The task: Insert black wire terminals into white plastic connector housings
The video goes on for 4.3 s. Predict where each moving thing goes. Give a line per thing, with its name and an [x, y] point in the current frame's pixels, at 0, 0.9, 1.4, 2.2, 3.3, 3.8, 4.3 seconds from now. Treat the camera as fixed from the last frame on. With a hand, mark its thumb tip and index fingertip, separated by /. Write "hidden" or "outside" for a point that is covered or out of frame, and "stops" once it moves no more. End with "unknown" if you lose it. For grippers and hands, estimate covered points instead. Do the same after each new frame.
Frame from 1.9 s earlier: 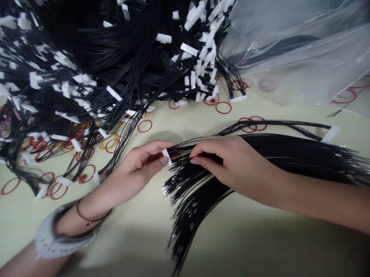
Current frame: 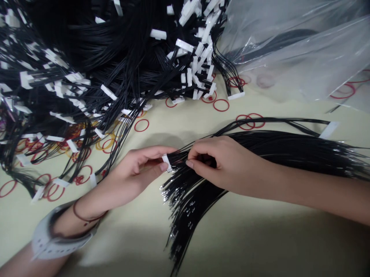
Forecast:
white connector housing with black wires: [166, 162] [168, 164] [167, 164] [169, 164] [174, 167] [171, 156] [165, 151]
left hand: [171, 164]/[180, 153] [172, 164]/[181, 153] [172, 165]/[181, 153] [174, 166]/[183, 154] [168, 179]/[182, 175] [166, 164]/[176, 153] [166, 157]/[172, 146]
right hand: [194, 161]/[193, 169] [193, 165]/[193, 172] [192, 165]/[193, 173] [187, 169]/[185, 168] [206, 177]/[195, 181] [202, 183]/[198, 187] [191, 165]/[190, 168]

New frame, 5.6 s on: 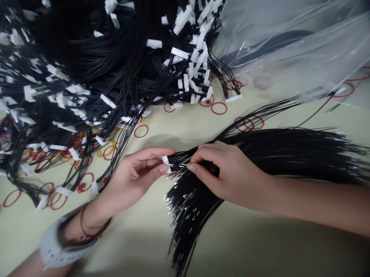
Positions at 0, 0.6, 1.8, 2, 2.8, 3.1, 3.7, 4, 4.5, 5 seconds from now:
right hand: [192, 166]/[195, 171] [194, 159]/[194, 163] [196, 168]/[196, 172] [196, 169]/[196, 173] [196, 172]/[194, 176] [193, 173]/[190, 175] [195, 173]/[191, 178] [196, 168]/[180, 166] [192, 168]/[184, 159] [191, 169]/[181, 158]

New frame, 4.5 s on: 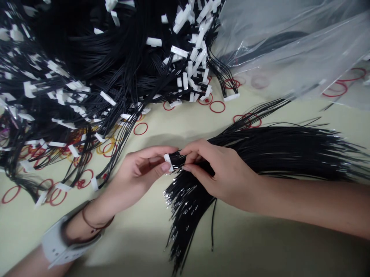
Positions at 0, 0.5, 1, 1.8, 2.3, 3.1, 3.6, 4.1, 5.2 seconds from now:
white connector housing with black wires: [168, 162] [169, 163] [171, 164] [174, 168] [164, 160] stops
left hand: [172, 165]/[178, 151] [173, 166]/[179, 152] [173, 167]/[180, 153] [177, 172]/[182, 158] [170, 161]/[176, 149] [167, 159]/[174, 147] stops
right hand: [190, 163]/[182, 155] [189, 165]/[180, 154] [189, 166]/[179, 155] [190, 167]/[181, 165] [193, 170]/[189, 173] [190, 160]/[191, 165] [192, 155]/[191, 157] [196, 152]/[193, 157] [194, 153]/[193, 156]

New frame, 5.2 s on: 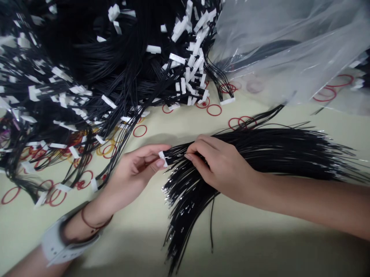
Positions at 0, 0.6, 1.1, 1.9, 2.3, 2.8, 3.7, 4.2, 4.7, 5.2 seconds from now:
white connector housing with black wires: [163, 159] [163, 159] [164, 160] [165, 163] [165, 163] [167, 166] [165, 161] [165, 162] [167, 166] [169, 166]
left hand: [167, 161]/[173, 148] [167, 162]/[173, 149] [168, 162]/[173, 149] [169, 166]/[176, 153] [169, 166]/[175, 153] [169, 169]/[177, 155] [169, 164]/[176, 150] [169, 165]/[175, 151] [171, 170]/[179, 155] [171, 169]/[178, 155]
right hand: [191, 154]/[190, 157] [198, 155]/[190, 159] [196, 155]/[192, 159] [192, 158]/[190, 164] [196, 157]/[191, 163] [191, 158]/[190, 164] [191, 157]/[191, 161] [190, 159]/[192, 163] [189, 162]/[189, 166] [185, 162]/[186, 165]

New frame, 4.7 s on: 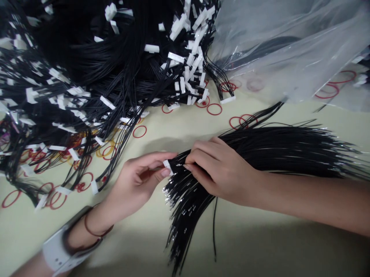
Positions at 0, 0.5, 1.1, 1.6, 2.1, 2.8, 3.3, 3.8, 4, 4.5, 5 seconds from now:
white connector housing with black wires: [168, 167] [170, 167] [171, 168] [173, 171] [173, 171] [171, 167] [172, 170] [174, 173] [177, 176] [168, 164] [167, 163]
left hand: [172, 171]/[179, 156] [172, 170]/[179, 156] [174, 171]/[182, 157] [175, 173]/[184, 160] [174, 173]/[183, 159] [173, 171]/[181, 156] [175, 172]/[184, 159] [175, 175]/[185, 162] [175, 178]/[187, 166] [171, 166]/[179, 153] [170, 167]/[177, 152]
right hand: [189, 162]/[190, 166] [186, 163]/[187, 166] [191, 163]/[187, 167] [190, 168]/[187, 173] [188, 166]/[186, 169] [189, 164]/[185, 167] [187, 166]/[185, 170] [188, 165]/[185, 171] [189, 168]/[185, 175] [202, 169]/[196, 176] [192, 165]/[186, 168]

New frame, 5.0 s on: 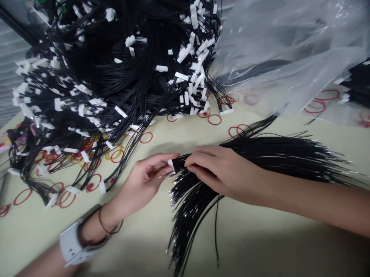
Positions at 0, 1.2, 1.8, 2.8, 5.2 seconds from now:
white connector housing with black wires: [172, 166] [172, 167] [174, 174] [175, 174] hidden
left hand: [175, 169]/[181, 156] [174, 170]/[181, 157] [175, 175]/[186, 164] [177, 173]/[184, 162] [250, 174]/[235, 146]

